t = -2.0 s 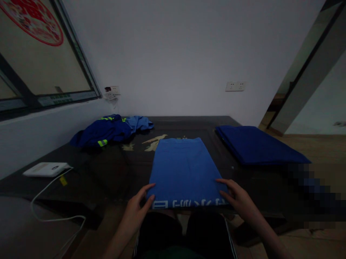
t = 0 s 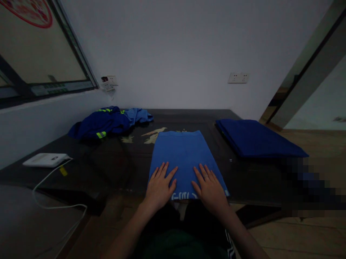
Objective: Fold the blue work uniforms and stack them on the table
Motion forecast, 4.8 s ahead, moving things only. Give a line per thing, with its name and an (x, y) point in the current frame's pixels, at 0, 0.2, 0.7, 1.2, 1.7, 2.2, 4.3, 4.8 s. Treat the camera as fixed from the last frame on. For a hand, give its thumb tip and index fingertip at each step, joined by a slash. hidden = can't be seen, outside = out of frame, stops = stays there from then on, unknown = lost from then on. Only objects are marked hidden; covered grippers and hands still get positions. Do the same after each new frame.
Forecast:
folded light blue uniform with white lettering: (183, 161) (183, 161) (183, 161) (183, 161) (183, 161) (183, 161) (267, 122) (259, 135)
left hand: (175, 179)/(177, 167) (170, 181)/(170, 167) (170, 165)/(169, 158) (175, 140)/(174, 134) (167, 141)/(163, 137) (184, 172)/(187, 162) (235, 104)/(235, 103) (233, 124)/(225, 117)
right hand: (192, 181)/(194, 167) (198, 183)/(202, 169) (204, 170)/(202, 163) (186, 139)/(189, 133) (196, 140)/(199, 136) (192, 168)/(191, 157) (297, 115)/(289, 114) (294, 134)/(288, 129)

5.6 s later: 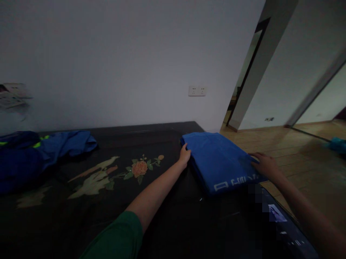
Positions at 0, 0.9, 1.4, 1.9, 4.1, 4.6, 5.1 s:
folded light blue uniform with white lettering: (219, 157) (214, 148) stops
dark blue work shirt with reflective stripe: (19, 162) (19, 162) (2, 168) (24, 167) (144, 210) (152, 208) (150, 218)
left hand: (190, 152)/(188, 143) outside outside outside outside outside outside

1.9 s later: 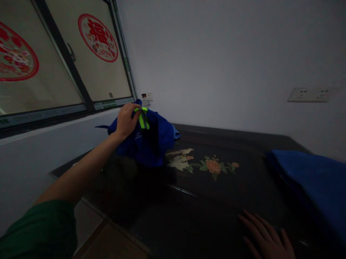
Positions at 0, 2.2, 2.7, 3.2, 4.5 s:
dark blue work shirt with reflective stripe: (145, 138) (206, 218) (212, 221) (211, 231) (195, 253)
left hand: (140, 112)/(141, 110) (147, 201)/(154, 180) (146, 206)/(151, 192) (158, 180)/(162, 172) (150, 201)/(157, 186)

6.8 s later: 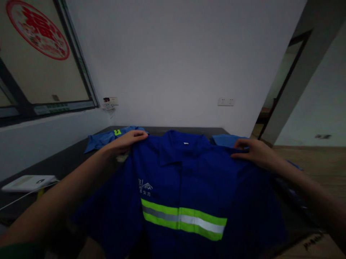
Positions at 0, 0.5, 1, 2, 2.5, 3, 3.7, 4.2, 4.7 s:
dark blue work shirt with reflective stripe: (181, 212) (190, 200) (174, 190) (184, 200) (184, 168) (184, 157) stops
left hand: (150, 137)/(149, 140) (117, 75)/(120, 79) (57, 55)/(85, 59) (77, 62)/(82, 65) unknown
right hand: (228, 155)/(234, 152) (328, 117)/(316, 97) outside (331, 113)/(343, 87) unknown

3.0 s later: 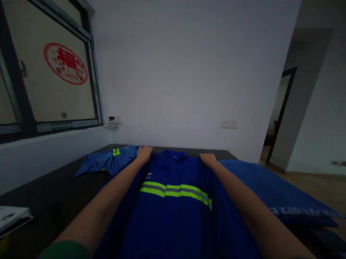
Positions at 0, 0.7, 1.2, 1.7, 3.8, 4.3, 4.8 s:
dark blue work shirt with reflective stripe: (173, 205) (172, 215) (171, 212) (171, 213) (172, 213) (173, 210) (171, 214)
left hand: (151, 151)/(153, 150) (161, 169)/(160, 164) (167, 166)/(166, 160) (168, 165)/(167, 161) (126, 168)/(127, 163) (159, 174)/(159, 168) (160, 173)/(159, 167)

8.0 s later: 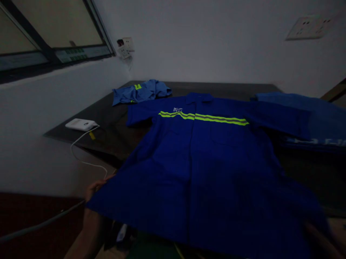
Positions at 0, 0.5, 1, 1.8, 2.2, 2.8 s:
dark blue work shirt with reflective stripe: (196, 145) (196, 142) (193, 141) (188, 139) (190, 140) (192, 137)
left hand: (106, 188)/(100, 182) (130, 195)/(127, 185) unknown

